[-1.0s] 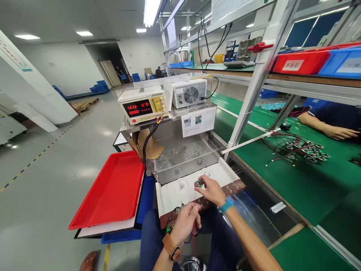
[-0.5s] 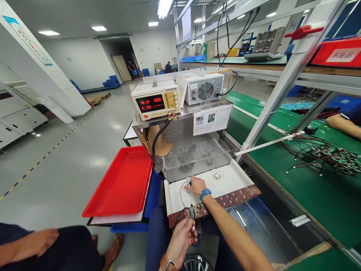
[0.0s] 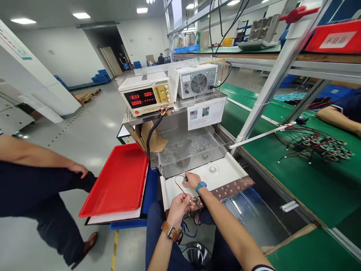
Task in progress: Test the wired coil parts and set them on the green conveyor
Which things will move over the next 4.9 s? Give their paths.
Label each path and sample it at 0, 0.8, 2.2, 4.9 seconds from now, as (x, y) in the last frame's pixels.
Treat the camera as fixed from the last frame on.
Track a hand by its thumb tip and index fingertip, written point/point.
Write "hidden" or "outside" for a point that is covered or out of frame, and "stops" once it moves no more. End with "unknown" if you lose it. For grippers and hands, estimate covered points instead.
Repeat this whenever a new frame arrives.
small round coil with red and black wires: (186, 178) (187, 178) (191, 173) hidden
left hand: (191, 195)/(191, 197) (195, 190)/(193, 196) (194, 183)/(191, 188) (213, 207)/(203, 183)
right hand: (184, 181)/(186, 176) (184, 181)/(186, 175) (186, 173)/(189, 171) (246, 202)/(243, 190)

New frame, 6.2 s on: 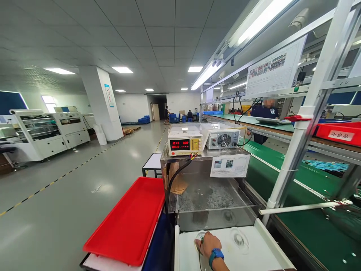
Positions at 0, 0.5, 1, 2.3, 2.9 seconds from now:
small round coil with red and black wires: (202, 240) (204, 237) (207, 233) (206, 237) (206, 236)
right hand: (198, 239)/(203, 238) (204, 245)/(202, 239) stops

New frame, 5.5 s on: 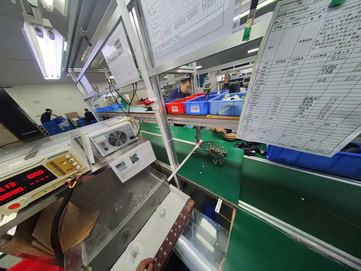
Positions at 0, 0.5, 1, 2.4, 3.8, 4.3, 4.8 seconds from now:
small round coil with red and black wires: hidden hidden hidden (122, 266) (132, 257) (130, 259) (153, 214)

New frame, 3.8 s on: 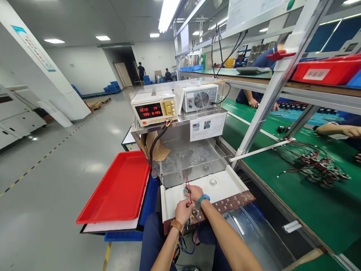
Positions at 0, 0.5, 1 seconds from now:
small round coil with red and black wires: (187, 190) (186, 191) (212, 177)
left hand: (194, 204)/(194, 207) (192, 205)/(194, 206) (192, 198)/(191, 198)
right hand: (186, 195)/(186, 190) (186, 195)/(186, 190) (207, 176)/(209, 176)

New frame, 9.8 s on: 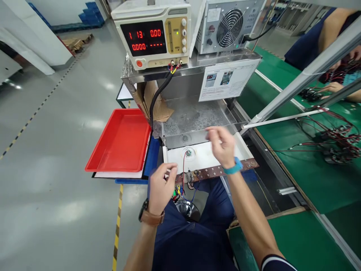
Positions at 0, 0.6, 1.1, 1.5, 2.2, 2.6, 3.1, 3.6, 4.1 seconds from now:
left hand: (174, 171)/(176, 169) (186, 183)/(187, 185) (186, 177)/(186, 180) (197, 179)/(195, 184) (202, 168)/(199, 167) (201, 162)/(196, 162) (197, 164)/(195, 166) stops
right hand: (206, 137)/(203, 134) (188, 156)/(188, 150) stops

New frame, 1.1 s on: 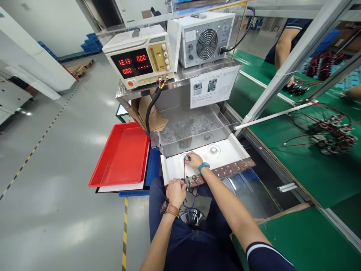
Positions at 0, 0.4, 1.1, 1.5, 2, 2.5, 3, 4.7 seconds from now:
small round coil with red and black wires: (187, 158) (187, 158) (188, 158) (188, 157) (187, 157) (187, 158) (186, 159) outside
left hand: (185, 183)/(185, 186) (192, 184)/(191, 189) (195, 173)/(193, 172) (195, 167)/(191, 167) (195, 169)/(192, 172) (193, 170)/(192, 173) (194, 170)/(191, 173) (220, 173)/(216, 171)
right hand: (186, 161)/(186, 157) (186, 161)/(186, 156) (186, 161)/(186, 156) (185, 160)/(186, 156) (186, 161)/(186, 156) (185, 162)/(186, 157) (185, 162)/(184, 158) outside

